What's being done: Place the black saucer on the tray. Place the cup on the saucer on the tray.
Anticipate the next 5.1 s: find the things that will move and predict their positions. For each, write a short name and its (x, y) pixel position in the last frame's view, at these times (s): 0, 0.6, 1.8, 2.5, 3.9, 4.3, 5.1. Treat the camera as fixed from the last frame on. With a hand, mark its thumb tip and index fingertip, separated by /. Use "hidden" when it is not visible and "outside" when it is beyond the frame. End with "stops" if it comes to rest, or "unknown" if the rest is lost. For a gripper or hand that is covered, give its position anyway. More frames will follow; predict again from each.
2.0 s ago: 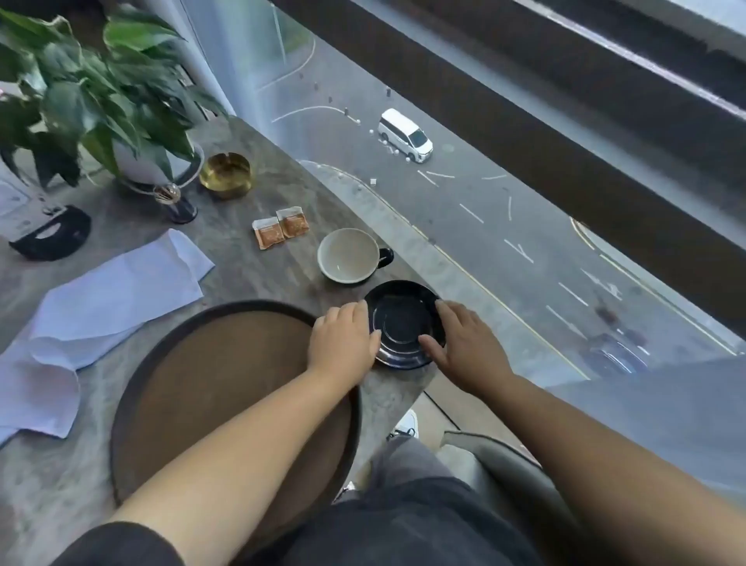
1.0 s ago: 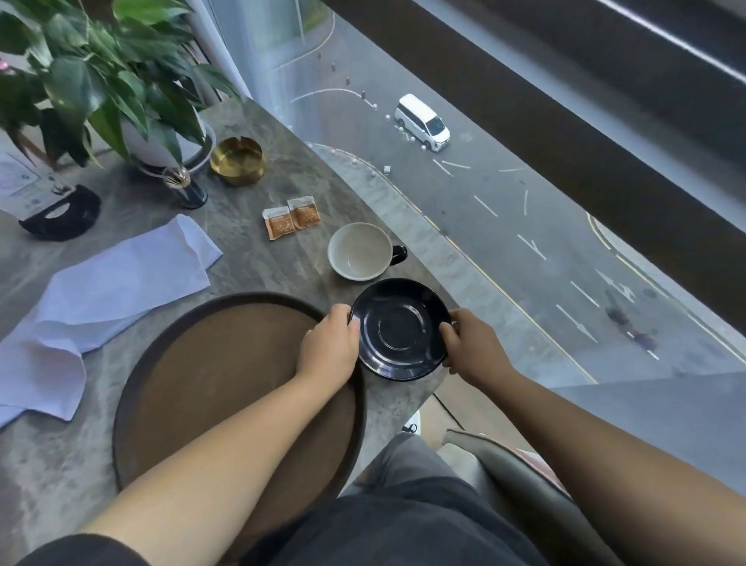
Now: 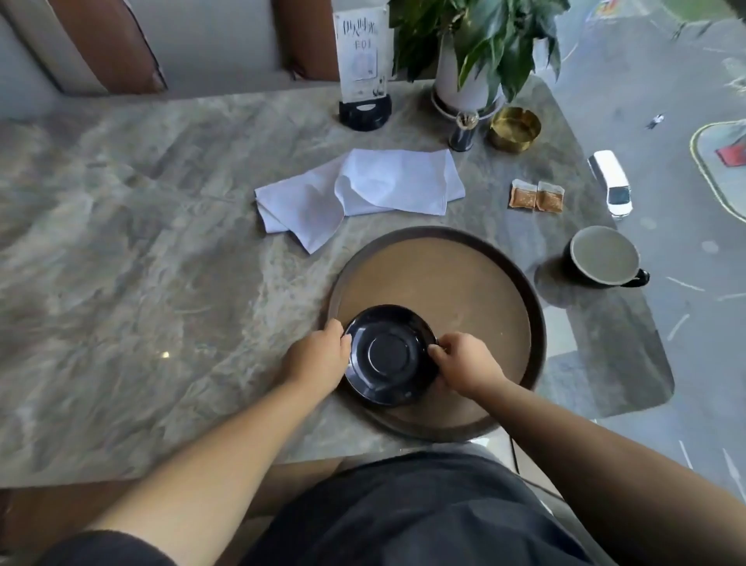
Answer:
black saucer: (388, 355) (376, 352) (379, 380) stops
black cup with white interior: (604, 258) (604, 258) (604, 258) (601, 257) (447, 303) (387, 334) (375, 343)
left hand: (346, 332)/(333, 338) (332, 330)/(318, 334) (557, 313)/(550, 280) (578, 282)/(567, 224) (435, 343)/(416, 277) (376, 374)/(354, 312) (363, 381)/(342, 323)
right hand: (433, 346)/(441, 366) (421, 344)/(426, 360) (600, 335)/(631, 316) (600, 293)/(643, 255) (459, 347)/(481, 281) (403, 377)/(414, 310) (389, 382)/(403, 318)

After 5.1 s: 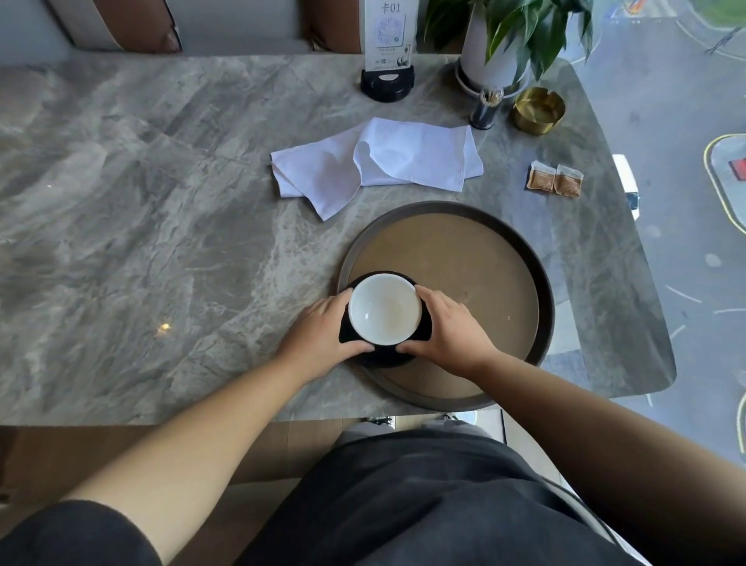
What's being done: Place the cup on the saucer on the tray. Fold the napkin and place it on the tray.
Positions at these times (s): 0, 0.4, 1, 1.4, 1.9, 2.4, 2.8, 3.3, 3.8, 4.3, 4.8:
white cloth napkin: (373, 160) (373, 160) (373, 160) (373, 160) (375, 161) (386, 172) (394, 188) (388, 195) (391, 196) (389, 194) (419, 164)
left hand: (372, 345)/(353, 288) (372, 347)/(351, 286) (356, 262)/(346, 241) (345, 218)/(333, 197) (331, 223)/(321, 211) (288, 232)/(291, 223) (258, 221)/(270, 211) (278, 151)/(282, 155) (320, 177)/(307, 158) (356, 223)/(344, 204) (369, 201)/(354, 174)
right hand: (398, 348)/(415, 287) (398, 352)/(415, 289) (451, 253)/(462, 239) (456, 186)/(460, 174) (450, 181)/(443, 176) (512, 172)/(504, 173) (541, 193)/(538, 193) (480, 126)/(483, 132) (481, 136)/(498, 133) (475, 169)/(484, 187) (508, 99)/(505, 115)

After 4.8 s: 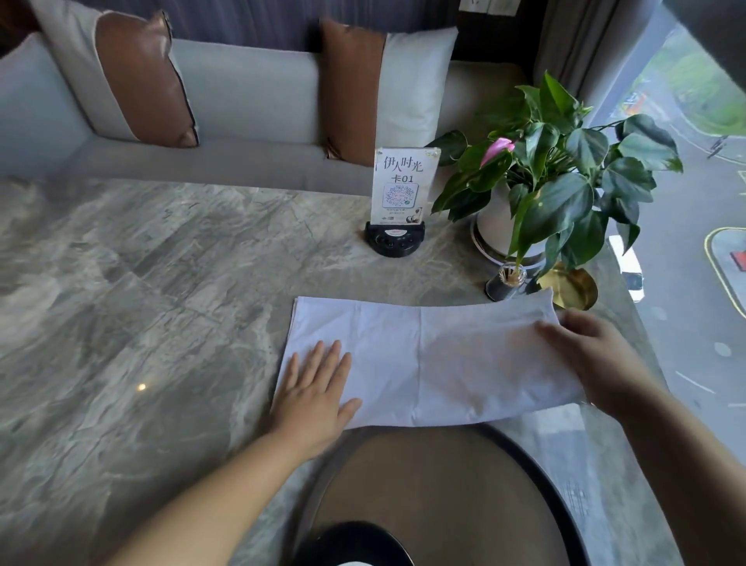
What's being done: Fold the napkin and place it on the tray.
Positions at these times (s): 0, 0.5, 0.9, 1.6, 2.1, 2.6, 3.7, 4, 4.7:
white cloth napkin: (422, 362) (343, 363) (345, 347) (335, 353) (398, 339) (456, 268) (419, 335) stops
left hand: (356, 397)/(343, 351) (320, 448)/(296, 409) (289, 466)/(268, 426) (401, 427)/(374, 388) (352, 377)/(349, 382) (366, 245)/(385, 240) (361, 312)/(357, 300) (400, 348)/(397, 309) (403, 346)/(394, 305)
right hand: (538, 319)/(534, 334) (310, 314)/(319, 325) (273, 348)/(295, 361) (413, 332)/(393, 309) (469, 329)/(471, 328) (553, 247)/(545, 240) (475, 306)/(478, 298) (442, 340)/(448, 311) (474, 314)/(481, 334)

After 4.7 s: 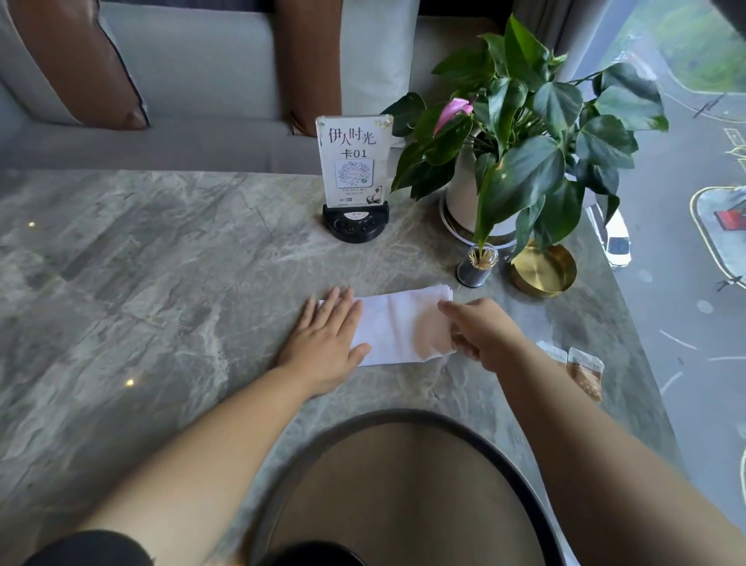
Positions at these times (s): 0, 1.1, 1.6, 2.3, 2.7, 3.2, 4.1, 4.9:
white cloth napkin: (390, 327) (392, 341) (400, 332) (397, 346) (399, 345) (410, 334) outside outside
left hand: (366, 342)/(356, 297) (358, 354)/(353, 314) (327, 332)/(334, 302) (384, 353)/(384, 312) (381, 352)/(381, 308) (393, 325)/(364, 280) outside outside
right hand: (442, 303)/(451, 324) (411, 313)/(427, 323) (362, 369)/(381, 358) (412, 355)/(417, 337) (419, 334)/(440, 317) (434, 327)/(448, 322) outside outside

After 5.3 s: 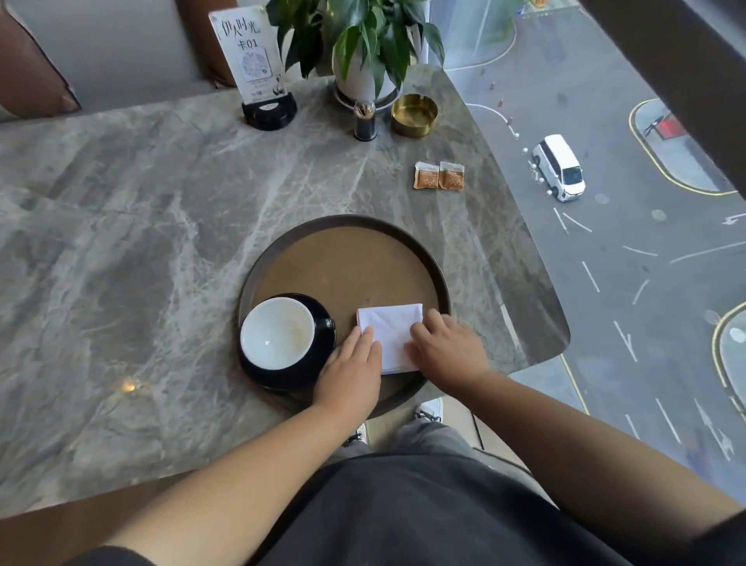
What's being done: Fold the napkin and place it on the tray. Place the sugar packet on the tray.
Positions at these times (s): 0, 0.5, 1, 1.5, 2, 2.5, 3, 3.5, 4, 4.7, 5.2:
brown sugar packet: (451, 176) (451, 176) (451, 176) (451, 178) (452, 166) (428, 176) (436, 173) (437, 231) (416, 260) (394, 272) (391, 273)
brown sugar packet: (427, 176) (427, 176) (427, 176) (427, 176) (427, 176) (421, 180) (430, 175) (435, 233) (413, 262) (391, 273) (389, 274)
left hand: (370, 362)/(375, 339) (392, 369)/(378, 332) (415, 289)/(394, 253) (413, 286)/(392, 257) (409, 294)/(390, 266) (409, 295)/(390, 265) (407, 288)/(392, 260) (428, 218)/(432, 231) (404, 253)/(407, 259) (382, 266)/(382, 277) (380, 264)/(372, 271)
right hand: (420, 352)/(431, 346) (421, 356)/(433, 353) (469, 261)/(474, 271) (463, 172)/(469, 187) (447, 163)/(454, 165) (431, 174)/(434, 176) (433, 170)/(442, 168) (434, 230)/(429, 221) (425, 255)/(422, 257) (402, 264)/(404, 270) (407, 264)/(411, 273)

